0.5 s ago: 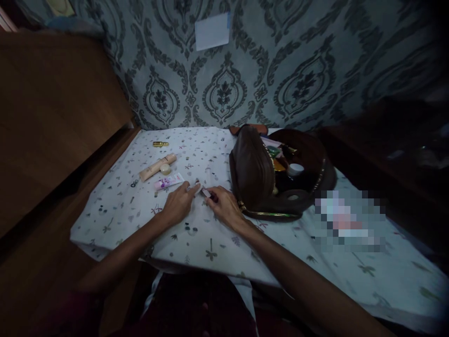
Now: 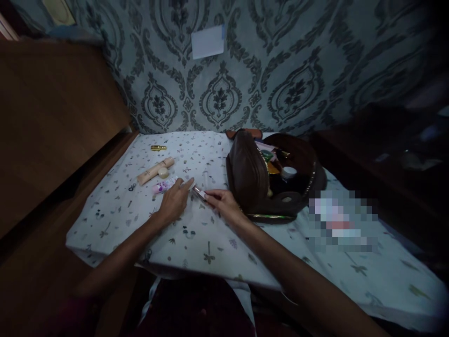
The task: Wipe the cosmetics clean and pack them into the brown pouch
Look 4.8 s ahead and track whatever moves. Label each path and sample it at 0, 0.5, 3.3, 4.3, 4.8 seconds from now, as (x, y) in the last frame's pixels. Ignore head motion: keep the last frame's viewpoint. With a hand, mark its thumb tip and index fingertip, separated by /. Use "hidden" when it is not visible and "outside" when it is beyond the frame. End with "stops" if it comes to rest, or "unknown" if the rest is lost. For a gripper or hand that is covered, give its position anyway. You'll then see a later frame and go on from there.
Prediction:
white wipe: (188, 188) (186, 181) (191, 209) (165, 188) (157, 188)
left hand: (185, 190)/(192, 178) (187, 184)/(193, 171) (190, 194)/(193, 194) (170, 174)/(172, 178) (163, 191)/(161, 183)
right hand: (203, 195)/(202, 194) (205, 191)/(204, 191) (287, 135)/(288, 137) (262, 137)/(257, 138) (187, 206)/(181, 203)

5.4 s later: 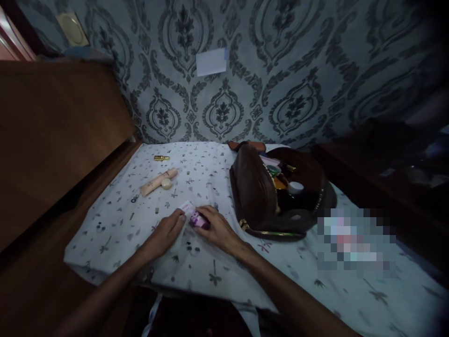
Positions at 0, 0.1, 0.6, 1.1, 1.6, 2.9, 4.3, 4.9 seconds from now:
white wipe: (181, 221) (175, 215) (193, 216) (179, 208) (183, 208) (178, 206) (178, 210) (180, 207)
left hand: (185, 217)/(187, 221) (179, 213)/(181, 215) (192, 219)/(198, 214) (178, 207)/(182, 205) (182, 207)/(186, 204) (177, 206)/(182, 199) (172, 218)/(181, 205) (176, 213)/(186, 199)
right hand: (195, 228)/(192, 211) (197, 230)/(195, 213) (200, 227)/(203, 223) (200, 225)/(201, 222) (201, 224)/(201, 222) (198, 216)/(195, 216) (202, 221)/(200, 216) (197, 215)/(200, 222)

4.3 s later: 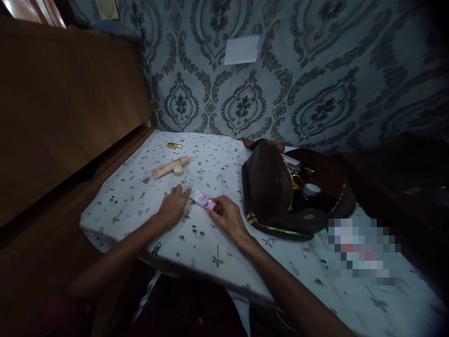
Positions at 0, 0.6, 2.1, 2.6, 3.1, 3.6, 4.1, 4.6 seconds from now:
white wipe: (188, 196) (192, 192) (202, 213) (201, 208) (195, 201) (209, 210) (203, 197) (203, 201)
white and purple tube with pink cap: (205, 200) (205, 202) (204, 189) (199, 189) (199, 190) (211, 194) (214, 200) (216, 202)
left hand: (181, 202)/(191, 191) (187, 197)/(198, 186) (210, 194)/(211, 196) (208, 190)/(207, 191) (200, 184)/(198, 190) (216, 212)/(218, 202) (195, 204)/(205, 190) (205, 204)/(211, 194)
right hand: (211, 209)/(209, 204) (209, 200)/(210, 208) (210, 200)/(211, 193) (208, 205)/(212, 191) (207, 202)/(210, 203) (210, 202)/(215, 198) (211, 204)/(211, 197) (207, 204)/(208, 194)

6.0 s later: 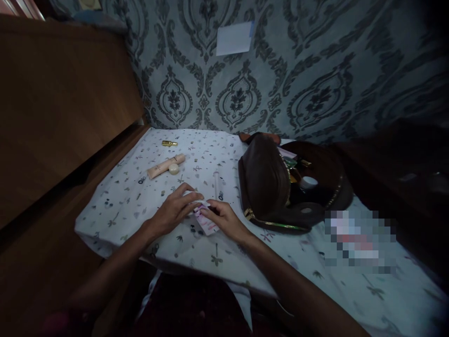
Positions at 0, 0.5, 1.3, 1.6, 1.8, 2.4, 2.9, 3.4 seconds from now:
white wipe: (194, 198) (191, 194) (192, 197) (194, 199) (200, 204) (202, 214) (188, 206) (202, 205)
white and purple tube with pink cap: (206, 220) (206, 219) (205, 217) (206, 215) (203, 227) (214, 201) (201, 198) (206, 203)
left hand: (198, 203)/(205, 199) (195, 202)/(201, 196) (196, 204)/(199, 193) (198, 201)/(193, 202) (201, 205)/(202, 200) (196, 215)/(201, 213) (178, 194)/(179, 194) (197, 203)/(201, 198)

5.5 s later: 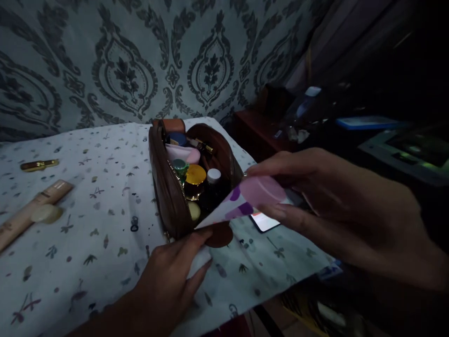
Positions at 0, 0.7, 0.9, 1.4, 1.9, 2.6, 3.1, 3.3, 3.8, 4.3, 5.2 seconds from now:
white wipe: (199, 263) (199, 265) (199, 265) (156, 281) (56, 261) (40, 225) (61, 254) (53, 254) (86, 254) (85, 253) (76, 255)
white and purple tube with pink cap: (242, 199) (211, 211) (212, 213) (210, 208) stops
small cream-colored jar: (47, 214) (47, 214) (47, 214) (47, 214) (47, 214) (74, 223) (96, 230) (96, 233) (111, 233) (111, 234) (116, 232)
left hand: (205, 261)/(218, 229) (203, 261)/(219, 228) (206, 261)/(221, 227) (162, 281)/(176, 252) (64, 255)/(75, 248) (48, 222)/(46, 209) (77, 251)/(88, 231) (68, 253)/(88, 236) (83, 243)/(91, 239) (87, 241)/(100, 233) (92, 261)/(99, 234)
right hand: (258, 200)/(243, 174) (215, 218)/(204, 214) (216, 218)/(202, 213) (213, 258)/(198, 263) (107, 298)/(100, 307) (47, 278)/(67, 261) (74, 249)/(87, 234) (58, 273)/(87, 239) (94, 260)/(101, 240) (93, 261)/(99, 241) (100, 255)/(100, 241)

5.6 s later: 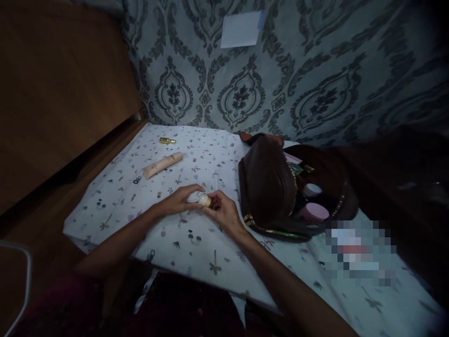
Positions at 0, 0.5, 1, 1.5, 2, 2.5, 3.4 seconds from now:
white wipe: (194, 198) (188, 210) (194, 195) (193, 202) (192, 203) (189, 209) (190, 209)
left hand: (205, 206)/(206, 195) (205, 186)/(202, 207) (205, 192)/(204, 187) (207, 196)/(207, 190) (207, 198)/(206, 188) (203, 185)/(198, 200) (204, 191)/(200, 194)
right hand: (203, 208)/(206, 199) (199, 205)/(205, 189) (205, 202)/(212, 199) (203, 202)/(206, 191) stops

